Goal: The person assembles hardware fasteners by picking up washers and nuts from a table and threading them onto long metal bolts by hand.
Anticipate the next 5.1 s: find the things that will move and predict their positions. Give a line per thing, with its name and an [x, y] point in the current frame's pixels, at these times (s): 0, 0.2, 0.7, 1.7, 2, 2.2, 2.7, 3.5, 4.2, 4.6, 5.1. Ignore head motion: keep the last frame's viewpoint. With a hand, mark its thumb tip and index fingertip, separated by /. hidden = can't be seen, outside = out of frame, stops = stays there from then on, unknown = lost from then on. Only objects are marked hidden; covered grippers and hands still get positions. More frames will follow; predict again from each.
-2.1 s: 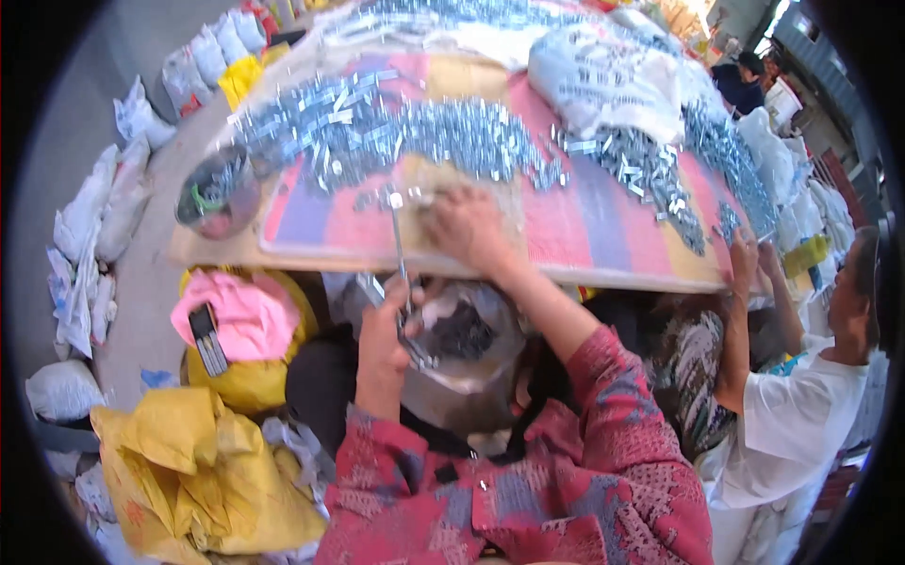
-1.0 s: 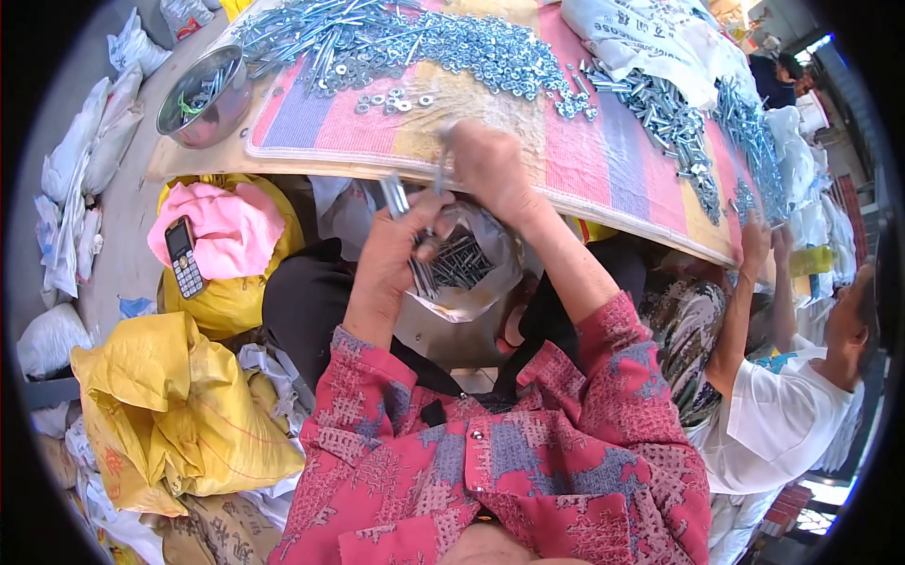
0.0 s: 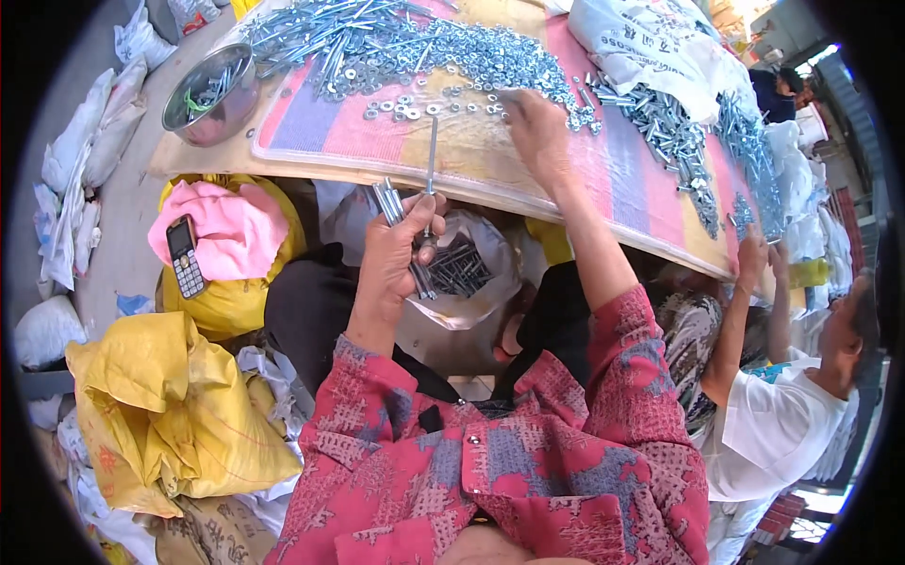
bunch of long metal bolts: [404, 240] [412, 250] [421, 245] [438, 256] [455, 267] [443, 260] [447, 263] [431, 260] [415, 244] [387, 212] [424, 228]
long metal bolt: [430, 177] [439, 188] [453, 191] [480, 199] [491, 208] [471, 194] [489, 206] [476, 210] [440, 175] [429, 171] [502, 215]
small hex nut: hidden hidden hidden hidden hidden hidden [594, 130] [504, 155] [440, 184] [429, 186] [491, 224]
left hand: [433, 199]/[441, 204] [439, 213]/[445, 216] [450, 215]/[456, 217] [475, 233]/[477, 233] [483, 239]/[483, 241] [468, 227]/[466, 229] [481, 246]/[478, 246] [466, 240]/[462, 238] [434, 216]/[431, 213] [441, 215]/[440, 212] [466, 255]/[469, 246]
right hand: [505, 107]/[504, 97] [461, 112]/[470, 110] [506, 121]/[507, 131] [502, 136]/[497, 144] [519, 141]/[511, 146] [481, 202]/[477, 196] [592, 131]/[605, 137] [494, 166]/[508, 172] [430, 235]/[419, 219] [419, 266]/[408, 244] [475, 234]/[477, 230]

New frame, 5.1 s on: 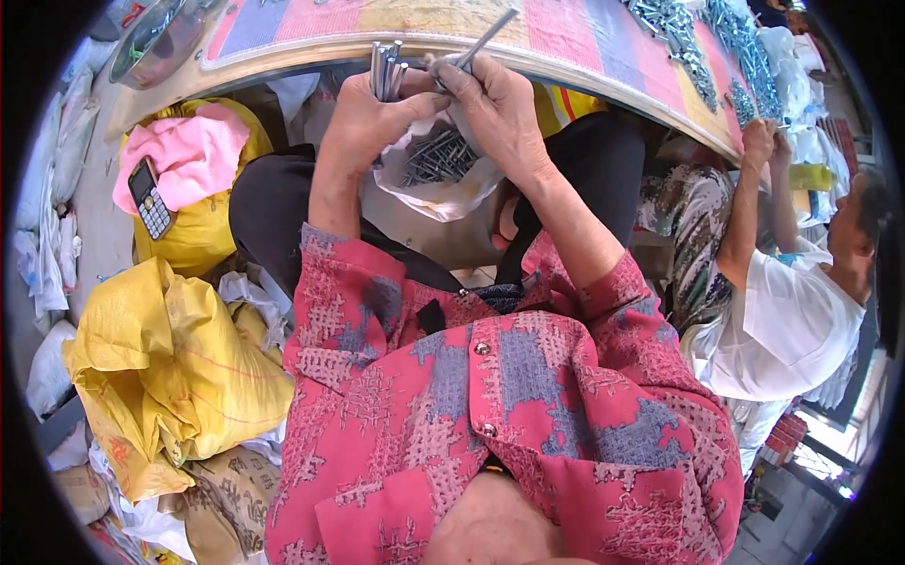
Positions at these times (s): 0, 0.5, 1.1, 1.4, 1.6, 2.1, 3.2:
bunch of long metal bolts: [386, 78] [444, 125] [438, 122] [428, 121] [433, 115] [430, 118] [377, 98]
long metal bolt: hidden hidden [482, 73] [470, 73] [474, 62] [477, 65] [400, 32]
short metal sleeve: hidden hidden hidden outside outside [504, 12] [402, 83]
left hand: [438, 97]/[440, 90] [481, 121]/[482, 130] [466, 96]/[473, 114] [464, 98]/[472, 112] [465, 89]/[476, 105] [462, 95]/[467, 114] [391, 56]/[412, 55]
right hand: [445, 71]/[447, 73] [471, 95]/[473, 107] outside outside outside outside outside

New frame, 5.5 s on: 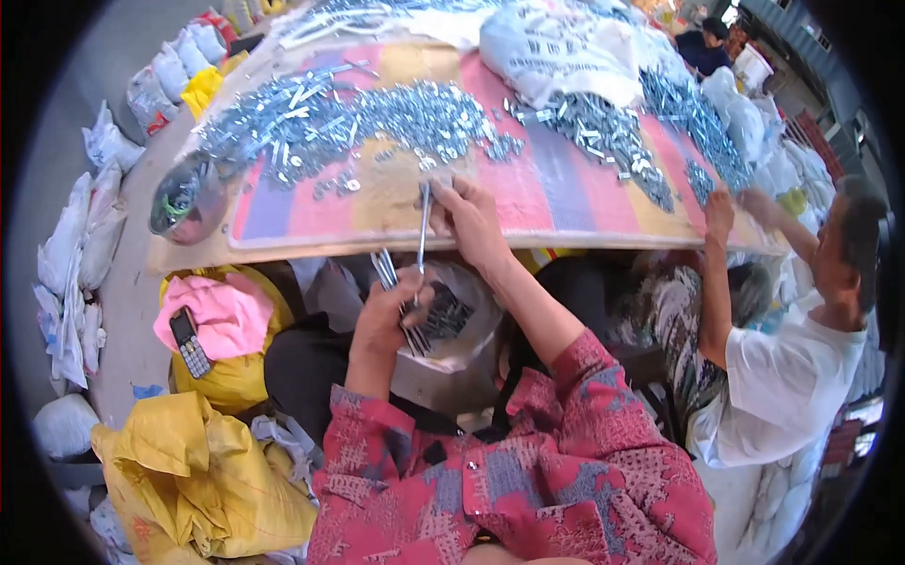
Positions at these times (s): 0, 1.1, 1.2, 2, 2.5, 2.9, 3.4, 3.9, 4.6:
bunch of long metal bolts: [400, 301] [396, 297] [397, 298] [391, 300] [363, 276] [340, 280] [374, 264] [378, 279] [412, 304]
long metal bolt: [421, 247] [425, 240] [425, 241] [422, 249] [390, 226] [352, 245] [395, 220] [429, 238] hidden
small hex nut: hidden [524, 143] [524, 143] [431, 202] [390, 235] [352, 243] [394, 238] [422, 255] hidden
left hand: [414, 274]/[426, 278] [424, 275]/[426, 275] [424, 275]/[425, 275] [420, 277]/[419, 277] [393, 263]/[395, 262] [371, 258]/[371, 257] [388, 261]/[387, 254] [417, 286]/[417, 286] [441, 282]/[457, 284]
right hand: [438, 189]/[430, 205] [522, 144]/[536, 143] [521, 146]/[536, 145] [425, 216]/[435, 219] [437, 224]/[401, 235] [439, 240]/[390, 246] [429, 238]/[401, 241] [413, 267]/[414, 268] [464, 237]/[464, 244]

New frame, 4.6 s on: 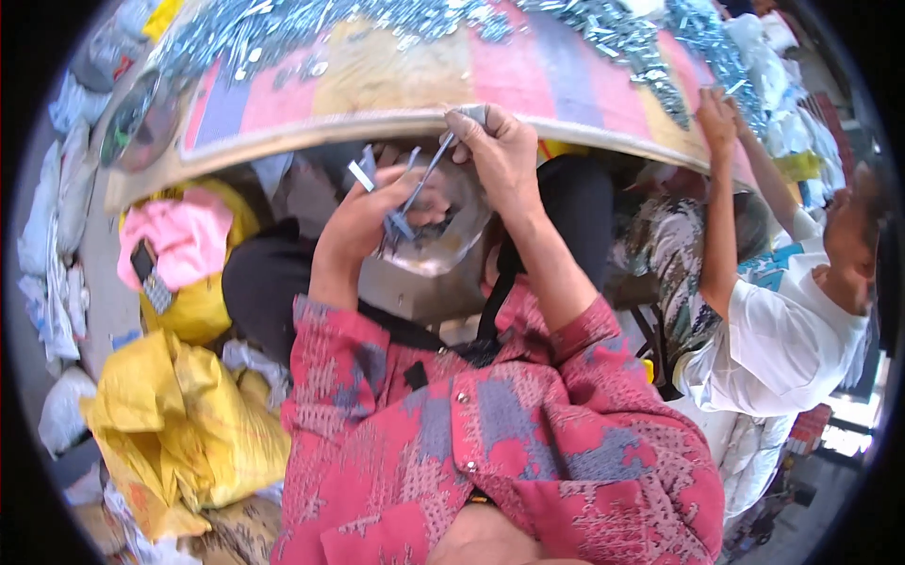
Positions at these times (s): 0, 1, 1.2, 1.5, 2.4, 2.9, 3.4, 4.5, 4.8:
bunch of long metal bolts: [385, 201] [405, 212] [394, 210] [388, 211] [324, 200] [371, 207] [348, 202] [376, 202] [374, 205]
long metal bolt: [427, 172] [440, 153] [431, 141] [425, 152] [326, 127] [393, 146] [368, 131] [404, 128] [404, 130]
short metal sleeve: hidden [544, 45] [493, 65] [440, 108] [343, 175] hidden hidden hidden hidden
small hex nut: hidden hidden hidden hidden hidden hidden hidden [508, 33] [471, 42]
left hand: [420, 174]/[439, 177] [434, 183]/[449, 188] [422, 176]/[437, 184] [419, 178]/[430, 194] [334, 150]/[346, 144] [382, 156]/[400, 154] [375, 152]/[387, 154] [407, 167]/[409, 168] [408, 169]/[407, 168]
right hand: [450, 121]/[450, 130] [548, 33]/[538, 40] [506, 51]/[488, 53] [449, 89]/[441, 91] [328, 60]/[336, 51] [398, 105]/[393, 93] [401, 35]/[406, 28] [507, 32]/[519, 23] [474, 40]/[482, 49]

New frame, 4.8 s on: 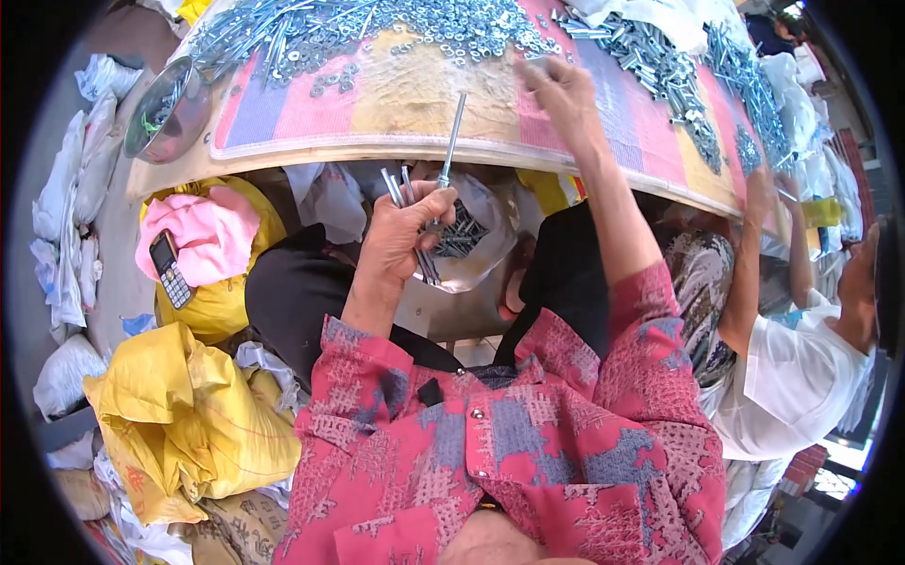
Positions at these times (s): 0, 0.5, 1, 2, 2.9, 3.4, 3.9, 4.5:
bunch of long metal bolts: [412, 226] [404, 221] [355, 202] [362, 216] [434, 239] [447, 244] [435, 239] [414, 234]
long metal bolt: [448, 153] [433, 144] [368, 131] [379, 129] hidden hidden hidden hidden
long metal bolt: hidden hidden hidden hidden [483, 199] [496, 197] [481, 179] [462, 182]
short metal sleeve: hidden hidden hidden hidden hidden hidden [603, 70] [484, 140]
small hex nut: [520, 68] [431, 155] [371, 147] [380, 148] hidden hidden hidden hidden
left hand: [449, 194]/[448, 192] [434, 186]/[431, 188] [393, 166]/[394, 162] [390, 177]/[394, 177] [468, 210]/[485, 213] [472, 215]/[480, 235] [469, 211]/[480, 223] [456, 204]/[460, 214]
right hand: [524, 66]/[531, 76] [434, 142]/[441, 152] [457, 113]/[407, 124] [430, 147]/[423, 129] [518, 147]/[507, 157] [644, 88]/[648, 92] [613, 77]/[604, 83] [481, 119]/[474, 125]

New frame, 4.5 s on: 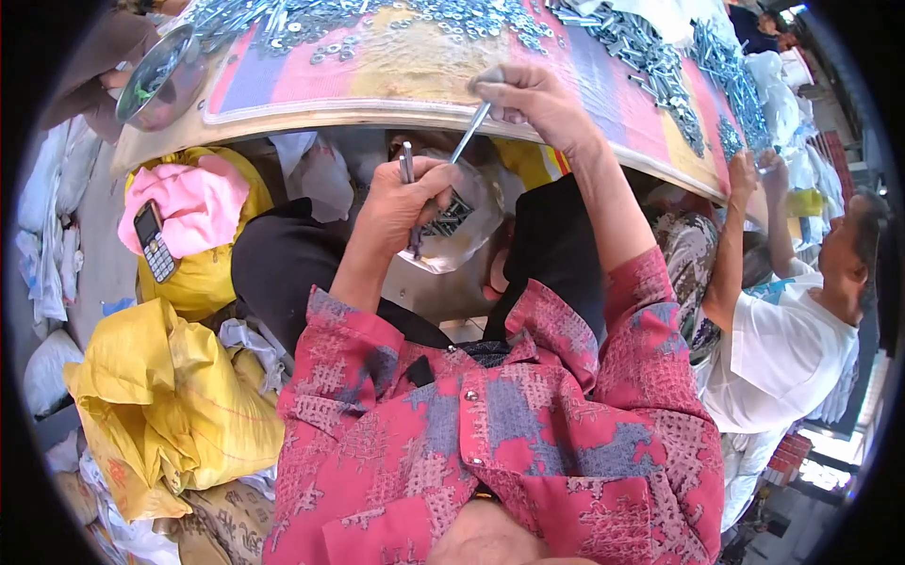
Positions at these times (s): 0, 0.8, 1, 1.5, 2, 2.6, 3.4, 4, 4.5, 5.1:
bunch of long metal bolts: [412, 198] [356, 184] [374, 185] [363, 176] [382, 186] [424, 197] [415, 197] [415, 200] [388, 154] [343, 153]
long metal bolt: [461, 148] [367, 106] [395, 115] [370, 102] [411, 112] [468, 131] [455, 126] [462, 129] [437, 112] [376, 87]
short metal sleeve: [482, 110] [374, 158] [395, 169] hidden hidden hidden hidden hidden hidden hidden
small hex nut: hidden hidden hidden hidden hidden hidden [517, 57] [486, 70] [432, 125] [375, 116]
flat metal washer: hidden [359, 24] [400, 51] [403, 93] [407, 140] [459, 161] [448, 153] [452, 154] hidden hidden
left hand: [454, 169]/[457, 179] [380, 130]/[387, 131] [401, 137]/[411, 139] [376, 123]/[391, 129] [419, 141]/[428, 148] [462, 167]/[463, 171] [450, 163]/[452, 164] [451, 166]/[454, 168] [431, 151]/[430, 150] [392, 130]/[389, 129]
right hand: [481, 89]/[473, 96] [370, 29]/[378, 24] [410, 40]/[404, 57] [392, 68]/[386, 57] [435, 42]/[440, 46] [528, 56]/[530, 49] [515, 59]/[527, 54] [482, 65]/[487, 82] [465, 85]/[424, 103] [491, 80]/[433, 85]

